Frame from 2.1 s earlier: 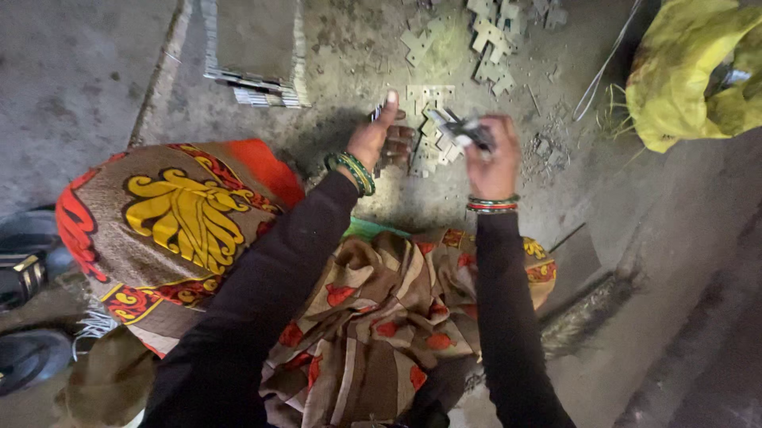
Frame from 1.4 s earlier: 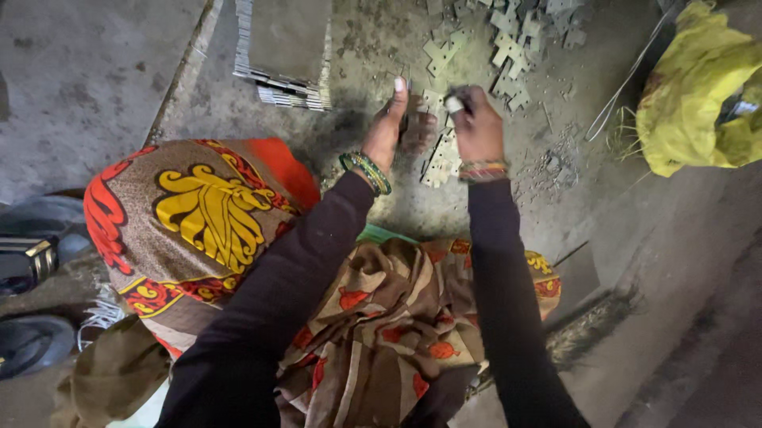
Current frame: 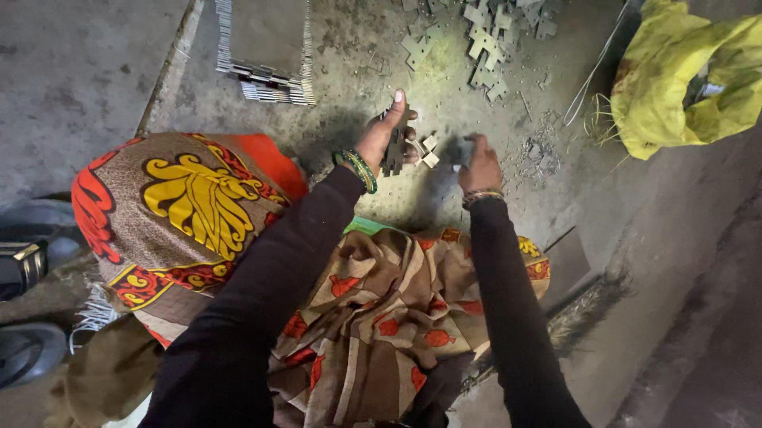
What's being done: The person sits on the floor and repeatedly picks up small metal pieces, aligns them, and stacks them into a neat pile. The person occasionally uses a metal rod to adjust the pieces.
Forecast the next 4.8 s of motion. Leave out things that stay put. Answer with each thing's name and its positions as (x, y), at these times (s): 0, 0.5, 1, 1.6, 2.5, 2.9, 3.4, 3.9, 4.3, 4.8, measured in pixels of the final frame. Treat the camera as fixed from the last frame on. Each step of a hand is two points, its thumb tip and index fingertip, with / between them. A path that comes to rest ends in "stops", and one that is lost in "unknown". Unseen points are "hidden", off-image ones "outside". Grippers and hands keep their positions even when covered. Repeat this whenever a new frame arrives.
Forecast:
stack of notched metal plates: (395, 140) (395, 137) (400, 146) (405, 149) (382, 95) (383, 107) (384, 111) (379, 108) (389, 115) (393, 124)
left hand: (397, 95)/(416, 120) (402, 96)/(413, 119) (412, 107)/(423, 133) (419, 113)/(434, 143) (387, 71)/(399, 86) (389, 79)/(401, 96) (395, 85)/(399, 98) (394, 97)/(382, 98) (401, 94)/(401, 108) (407, 97)/(410, 111)
right hand: (464, 165)/(469, 139) (442, 177)/(463, 166) (467, 162)/(459, 134) (481, 58)/(491, 27) (421, 124)/(436, 86) (432, 91)/(443, 76) (461, 121)/(454, 94) (439, 130)/(451, 127) (485, 75)/(519, 70) (480, 111)/(485, 102)

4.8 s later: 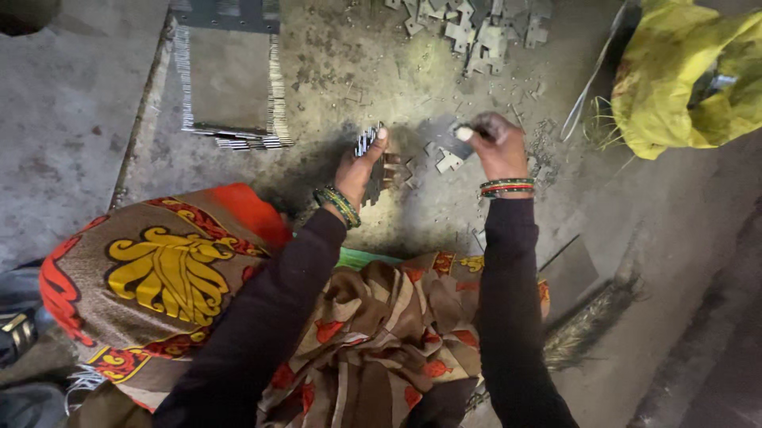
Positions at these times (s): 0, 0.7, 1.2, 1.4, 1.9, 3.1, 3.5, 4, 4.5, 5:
stack of notched metal plates: (373, 159) (377, 149) (368, 134) (365, 135) (361, 140) (367, 160) (370, 160) (371, 157) (379, 164) (366, 146)
handful of loose metal plates: hidden hidden outside outside (445, 93) (431, 153) stops
left hand: (384, 133)/(391, 143) (383, 130)/(398, 136) (377, 117)/(388, 116) (374, 118)/(384, 121) (374, 128)/(384, 131) (368, 125)/(390, 131) (371, 124)/(385, 130) (376, 126)/(383, 132) (385, 131)/(405, 144) (382, 132)/(384, 124)
right hand: (466, 135)/(470, 125) (455, 139)/(465, 129) outside (431, 1)/outside (419, 139)/(431, 89) (440, 175)/(430, 151) (466, 177)/(471, 160) (463, 185)/(486, 178) (441, 181)/(445, 159) (461, 165)/(464, 144)

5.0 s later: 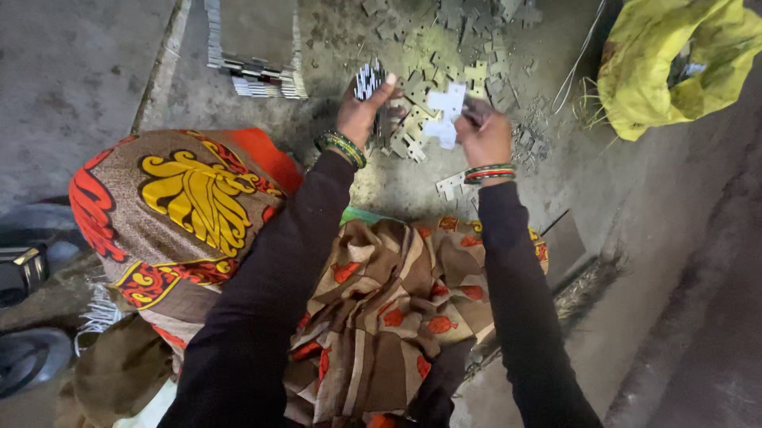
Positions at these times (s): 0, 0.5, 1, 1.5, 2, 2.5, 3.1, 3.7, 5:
stack of notched metal plates: (374, 97) (375, 98) (384, 112) (379, 110) (382, 110) (382, 119) (379, 99) (381, 94) (391, 103)
notched metal hinge plate: (451, 185) (451, 185) (469, 189) (470, 187) (463, 192) (465, 182) (443, 77) hidden hidden
left hand: (390, 81)/(390, 78) (386, 77)/(389, 76) (397, 91)/(397, 90) (394, 90)/(394, 91) (395, 91)/(394, 90) (399, 96)/(397, 94) (388, 80)/(365, 82) (391, 69)/(395, 75) (399, 87)/(405, 91)
right hand: (460, 121)/(463, 103) (447, 150)/(446, 133) (469, 187)/(459, 172) (464, 199)/(457, 175) (461, 198)/(460, 172) (457, 185)/(458, 164) (443, 106)/(449, 96) (446, 142)/(456, 127) (459, 134)/(469, 125)

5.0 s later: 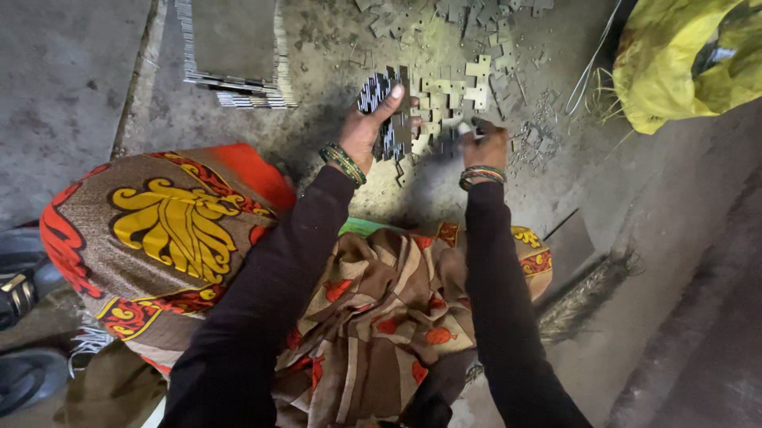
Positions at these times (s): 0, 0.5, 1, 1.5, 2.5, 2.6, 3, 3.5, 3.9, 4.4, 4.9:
stack of notched metal plates: (388, 112) (380, 109) (387, 102) (385, 100) (397, 114) (398, 113) (390, 109) (395, 117) (410, 123) (378, 114) (331, 152)
notched metal hinge plate: hidden (416, 172) (416, 172) (416, 172) (416, 172) (431, 161) (400, 110) hidden hidden hidden hidden
left hand: (396, 96)/(404, 96) (384, 80)/(394, 79) (383, 78)/(396, 82) (386, 77)/(402, 78) (400, 98)/(400, 90) (395, 90)/(408, 89) (344, 68)/(407, 72) (404, 103)/(398, 95) (403, 104)/(421, 105) (351, 82)/(388, 75) (291, 123)/(332, 110)
right hand: (465, 135)/(476, 125) (447, 125)/(453, 97) (463, 103)/(473, 86) (443, 107)/(451, 98) (439, 165)/(445, 128) (442, 171)/(441, 138) (455, 185)/(464, 167) (439, 159)/(444, 152) (473, 152)/(466, 118) (387, 176)/(381, 160) (485, 160)/(494, 160)

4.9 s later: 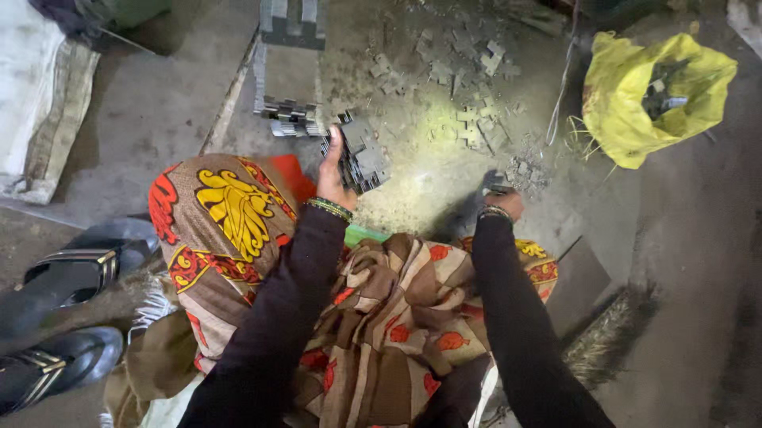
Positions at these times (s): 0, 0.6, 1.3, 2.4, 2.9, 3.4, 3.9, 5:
stack of notched metal plates: (357, 152) (375, 156) (392, 164) (395, 179) (395, 143) (277, 35) (297, 42) (288, 51)
left hand: (330, 128)/(358, 123) (359, 128)/(386, 130) (379, 149)/(374, 139) (384, 201)/(381, 158) (379, 144)/(376, 120) (277, 77)/outside (296, 80)/outside (373, 82)/(374, 90)
right hand: (489, 185)/(498, 185) (472, 178)/(474, 168) (400, 179)/(414, 154) (389, 202)/(420, 165) (389, 158)/(411, 105) (309, 82)/(304, 14) (311, 82)/(337, 33) (424, 89)/(424, 81)

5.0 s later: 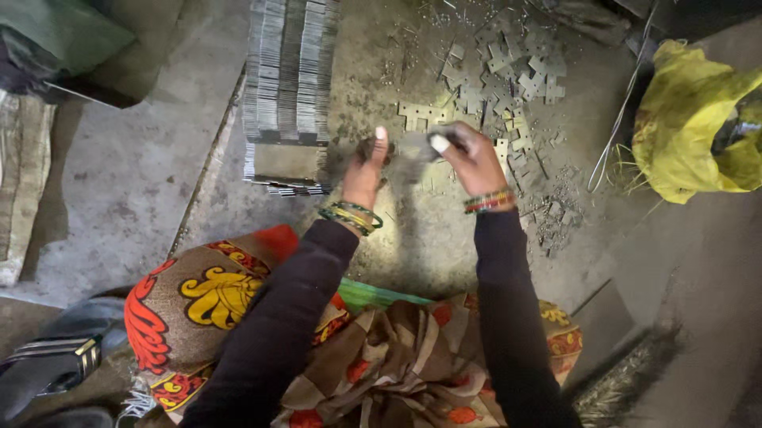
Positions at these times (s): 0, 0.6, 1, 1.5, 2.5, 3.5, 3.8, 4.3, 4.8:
small stack of notched metal plates: (371, 157) (374, 168) (379, 167) (396, 169) (396, 180) (399, 174) (402, 174) (400, 168) (332, 225)
notched metal hinge plate: (423, 115) (414, 104) (421, 140) (401, 163) hidden hidden hidden hidden hidden
bunch of loose metal plates: (506, 71) (506, 71) (506, 71) (506, 71) (506, 71) (501, 44) (465, 68) (450, 161) (444, 162)
left hand: (381, 138)/(381, 139) (376, 136)/(388, 149) (384, 134)/(399, 155) (408, 156)/(417, 167) (407, 153)/(415, 172) (409, 156)/(417, 183) (413, 159)/(412, 180) (414, 157)/(413, 172) (344, 211)/(353, 217)
right hand: (440, 142)/(441, 131) (435, 133)/(435, 104) (432, 156)/(443, 138) (508, 187)/(516, 181) (488, 155)/(518, 159) (471, 48)/(509, 35) (452, 83)/(485, 50) (470, 159)/(481, 132) (466, 231)/(474, 218)

